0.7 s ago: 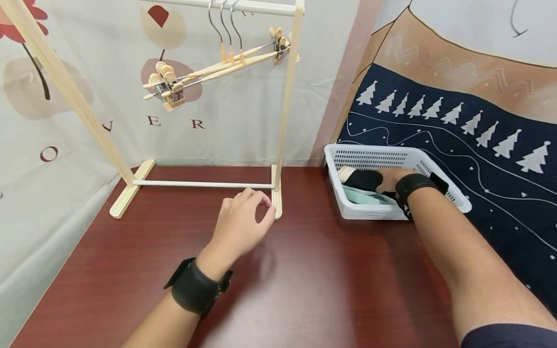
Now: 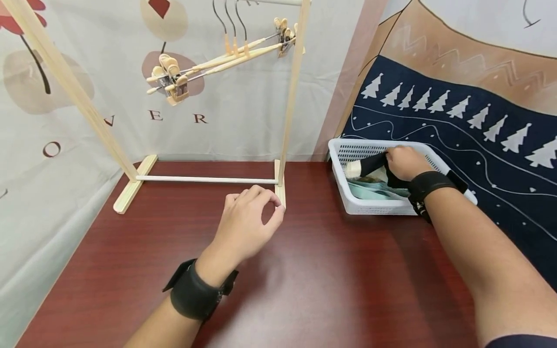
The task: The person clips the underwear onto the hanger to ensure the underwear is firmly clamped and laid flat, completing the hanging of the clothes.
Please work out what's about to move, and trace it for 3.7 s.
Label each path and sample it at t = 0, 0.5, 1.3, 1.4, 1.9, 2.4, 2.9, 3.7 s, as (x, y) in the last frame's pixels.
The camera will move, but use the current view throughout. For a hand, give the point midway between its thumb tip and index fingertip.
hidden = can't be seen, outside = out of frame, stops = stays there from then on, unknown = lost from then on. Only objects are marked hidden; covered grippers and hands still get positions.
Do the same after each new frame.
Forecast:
black boxer briefs with white waistband: (376, 164) (400, 156) (379, 160) (377, 161) (371, 178) (363, 192) (365, 185) hidden
right hand: (391, 154) (400, 131) (381, 141) (379, 140) (377, 166) (343, 171) (361, 154) unknown

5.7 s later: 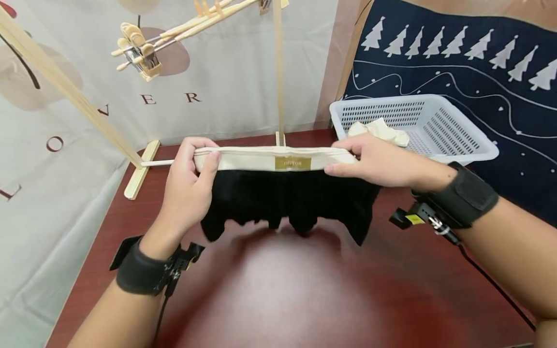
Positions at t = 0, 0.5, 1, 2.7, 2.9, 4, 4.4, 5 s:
black boxer briefs with white waistband: (287, 193) (291, 253) (284, 250) stops
wooden clip hanger: (198, 19) (198, 19) (198, 19) (198, 19) (193, 17) (191, 8) outside (117, 112)
left hand: (217, 151) (240, 202) (239, 205) unknown
right hand: (329, 170) (334, 205) (331, 204) (335, 237) stops

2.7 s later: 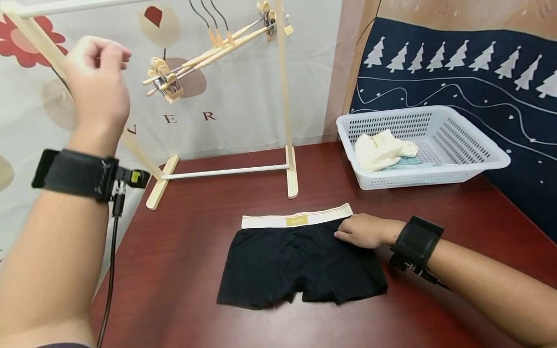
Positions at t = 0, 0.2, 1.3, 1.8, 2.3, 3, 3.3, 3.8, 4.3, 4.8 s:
wooden clip hanger: (214, 50) (213, 50) (211, 44) (155, 30) (150, 130) (261, 208) (286, 215) (292, 194) (294, 196) (295, 197)
right hand: (344, 242) (342, 242) (341, 242) (342, 242) (342, 239) (330, 206) (326, 197) (335, 192) (343, 188) (344, 188)

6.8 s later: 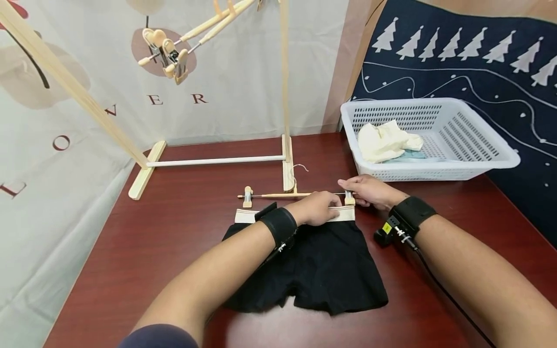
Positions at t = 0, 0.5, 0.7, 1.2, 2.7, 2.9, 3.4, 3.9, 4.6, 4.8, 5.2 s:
black boxer briefs with white waistband: (301, 260) (302, 260) (301, 260) (304, 260) (303, 258) (302, 259) (292, 259) (289, 261) (285, 262) stops
wooden clip hanger: (295, 194) (296, 196) (295, 196) (295, 196) (293, 196) (292, 196) (293, 199) (265, 197) (252, 191) (251, 188) (254, 195)
left hand: (342, 215) (344, 212) (344, 212) (346, 210) (343, 207) (336, 205) (253, 198) (234, 210) (234, 212) (234, 210) (236, 205)
right hand: (349, 188) (350, 189) (351, 189) (348, 190) (344, 194) (346, 195) (350, 198) (273, 196) (250, 191) (242, 184) (240, 185)

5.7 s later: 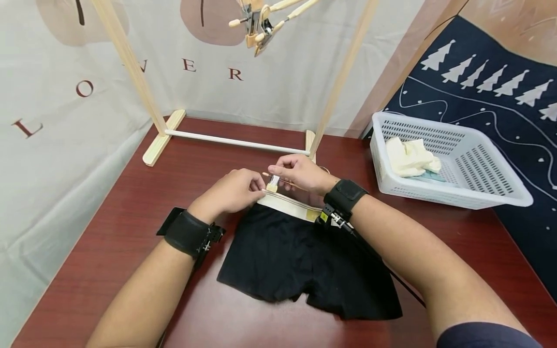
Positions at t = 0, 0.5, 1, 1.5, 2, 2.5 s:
wooden clip hanger: (287, 188) (289, 193) (290, 199) (315, 203) (316, 203) (304, 201)
left hand: (266, 194) (265, 189) (262, 193) (259, 197) (297, 201) (286, 203)
right hand: (274, 175) (274, 178) (268, 183) (334, 135) (343, 73) (340, 84)

